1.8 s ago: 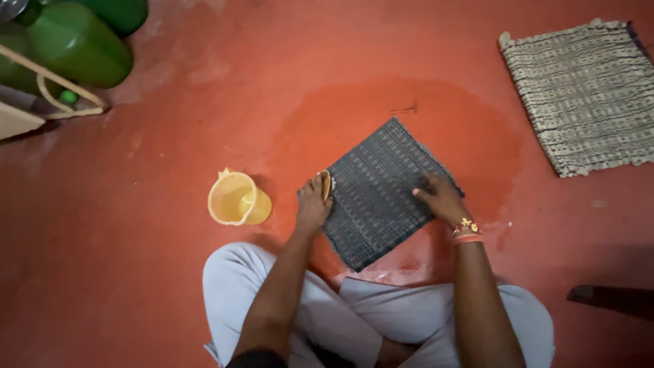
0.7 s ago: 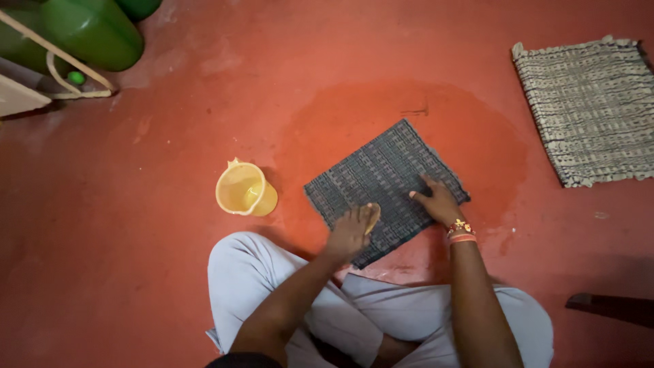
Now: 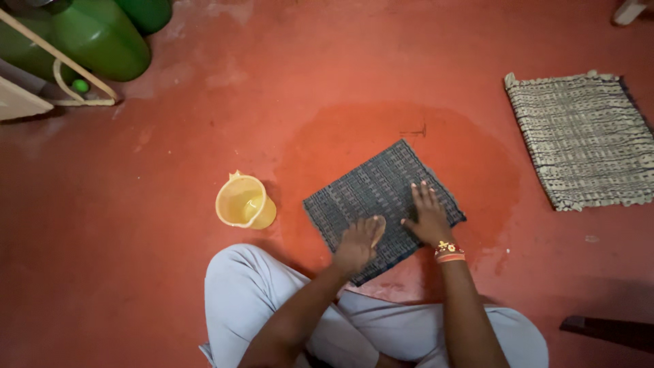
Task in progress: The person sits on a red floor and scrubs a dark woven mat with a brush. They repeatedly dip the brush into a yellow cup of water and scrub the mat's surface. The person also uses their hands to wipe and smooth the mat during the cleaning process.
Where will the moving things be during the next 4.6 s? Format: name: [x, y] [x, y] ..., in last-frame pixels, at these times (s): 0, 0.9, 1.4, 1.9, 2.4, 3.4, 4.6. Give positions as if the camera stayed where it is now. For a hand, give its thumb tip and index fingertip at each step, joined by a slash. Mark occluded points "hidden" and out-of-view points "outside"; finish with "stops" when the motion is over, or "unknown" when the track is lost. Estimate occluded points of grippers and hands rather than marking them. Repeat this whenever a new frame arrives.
oval scrub brush: [375, 232] [386, 248] [378, 200] [399, 222] [419, 239] [411, 209] [443, 201]
left hand: [373, 251]/[373, 219] [379, 266]/[386, 235] [379, 219]/[377, 187] [394, 239]/[397, 207] [410, 256]/[418, 223] [411, 226]/[413, 195] [441, 215]/[456, 195]
right hand: [401, 222]/[414, 184] [406, 220]/[417, 193] [412, 215]/[418, 189] [426, 205]/[430, 187] [453, 197]/[457, 181] [427, 231]/[439, 189] [469, 204]/[497, 177]

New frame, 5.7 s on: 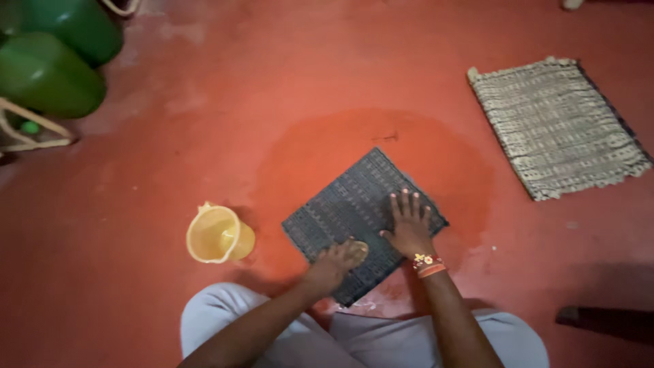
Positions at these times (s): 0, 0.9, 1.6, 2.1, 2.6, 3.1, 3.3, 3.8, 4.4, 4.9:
oval scrub brush: [354, 254] [363, 247] [344, 244] [346, 243] [337, 252] [343, 246] [384, 221] [353, 236] [325, 267] [332, 262]
yellow plastic mug: [220, 234] [220, 234] [220, 234] [220, 234] [220, 234] [220, 234] [220, 234] [220, 234] [220, 234] [216, 249]
left hand: [349, 273]/[362, 252] [350, 249]/[359, 223] [318, 212]/[308, 183] [317, 218]/[313, 191] [314, 219]/[312, 191] [320, 222]/[312, 189] [317, 221]/[314, 191] [321, 221]/[317, 192] [320, 215]/[315, 182] [187, 189]/[142, 175]
right hand: [381, 233]/[395, 194] [360, 253]/[359, 217] [329, 256]/[329, 233] [338, 252]/[332, 229] [332, 259]/[322, 237] [331, 238]/[334, 228] [369, 226]/[372, 215] [344, 240]/[340, 223] [299, 265]/[294, 243] [231, 259]/[225, 246]

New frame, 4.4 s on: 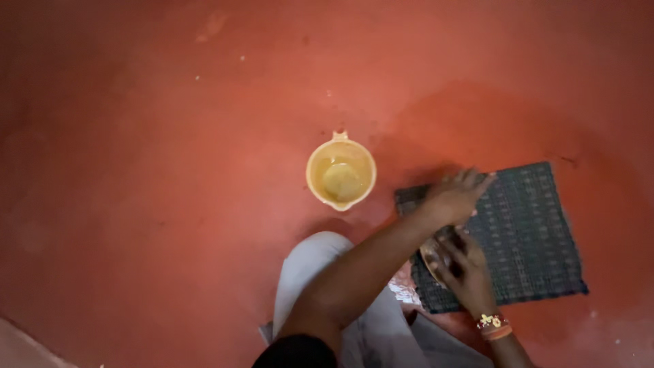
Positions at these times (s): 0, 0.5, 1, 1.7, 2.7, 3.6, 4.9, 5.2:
oval scrub brush: [435, 261] [447, 260] [447, 260] [447, 260] [447, 260] [440, 251] [428, 236] [576, 221]
yellow plastic mug: [341, 173] [339, 183] [498, 196] [539, 194] [535, 180] [409, 160] [378, 149] [378, 149]
left hand: [472, 210]/[495, 170] [366, 107]/[326, 59] [468, 188]/[460, 145] [501, 183]/[536, 167] [497, 188]/[535, 175] [381, 131]/[398, 123] [475, 193]/[488, 157] [474, 197]/[488, 165]
right hand: [433, 260]/[441, 234] [358, 209]/[357, 191] [498, 235]/[511, 222] [548, 267]/[552, 249] [533, 266]/[543, 246] [440, 272]/[457, 244] [435, 253]/[445, 227] [563, 220]/[587, 207]

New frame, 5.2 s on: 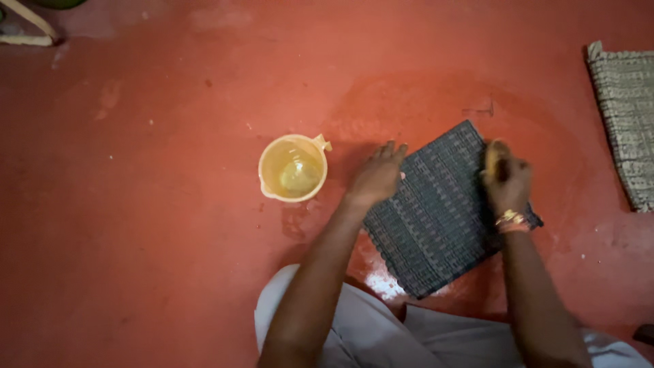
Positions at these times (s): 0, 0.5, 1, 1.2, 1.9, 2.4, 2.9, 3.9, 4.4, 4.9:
oval scrub brush: [497, 164] [491, 154] [477, 158] [394, 219] [417, 206] [409, 207] [383, 224] [414, 191] [437, 181] [421, 188]
left hand: [403, 176]/[403, 144] [399, 177]/[400, 143] [395, 180]/[397, 143] [395, 176]/[398, 141] [387, 172]/[397, 143] [388, 174]/[395, 138] [383, 166]/[390, 128] [403, 160]/[397, 121] [418, 163]/[402, 112] [416, 164]/[409, 116]
right hand: [483, 167]/[496, 149] [470, 169]/[483, 150] [467, 165]/[487, 151] [399, 227]/[394, 204] [417, 226]/[420, 197] [411, 223]/[405, 196] [390, 224]/[395, 199] [407, 198]/[416, 177] [428, 189]/[437, 169] [417, 199]/[414, 171]

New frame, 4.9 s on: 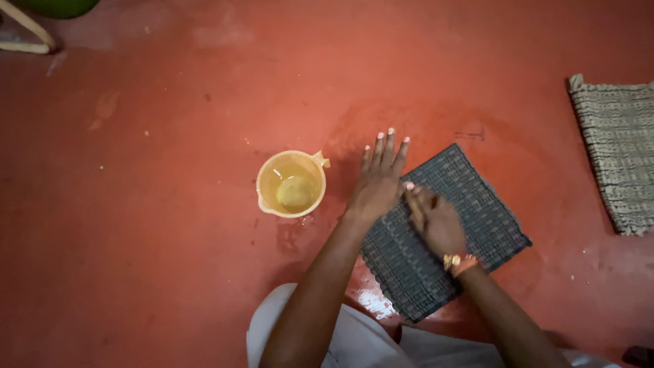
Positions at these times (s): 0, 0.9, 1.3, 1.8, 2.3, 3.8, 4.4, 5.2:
oval scrub brush: [416, 208] [404, 255] [405, 238] [455, 210] [457, 205] [487, 246] [470, 233] [437, 196]
left hand: [411, 184]/[405, 138] [420, 203]/[422, 158] [418, 200]/[425, 156] [432, 212]/[439, 177] [485, 233]/[467, 191] [477, 256]/[500, 245] [463, 245]/[479, 227] [440, 218]/[446, 182]
right hand: [411, 218]/[409, 191] [408, 255]/[403, 242] [399, 245]/[398, 233] [439, 225]/[465, 199] [500, 227]/[507, 212] [509, 221]/[508, 207] [509, 218]/[509, 206] [508, 212]/[506, 199]

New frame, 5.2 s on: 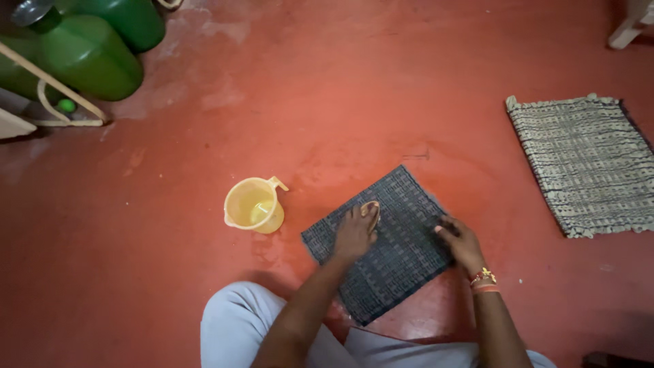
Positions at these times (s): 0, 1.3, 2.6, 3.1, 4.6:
oval scrub brush: [369, 217] [346, 219] [351, 211] [376, 242] [378, 212]
dark woven mat: [383, 243] [383, 243] [383, 243] [383, 243] [383, 207]
left hand: [375, 236]/[375, 205] [358, 229]/[352, 208] [361, 217]/[359, 198] [381, 252]/[387, 227] [382, 221]/[388, 199]
right hand: [438, 228]/[441, 218] [403, 255]/[413, 219] [416, 246]/[426, 219] stops

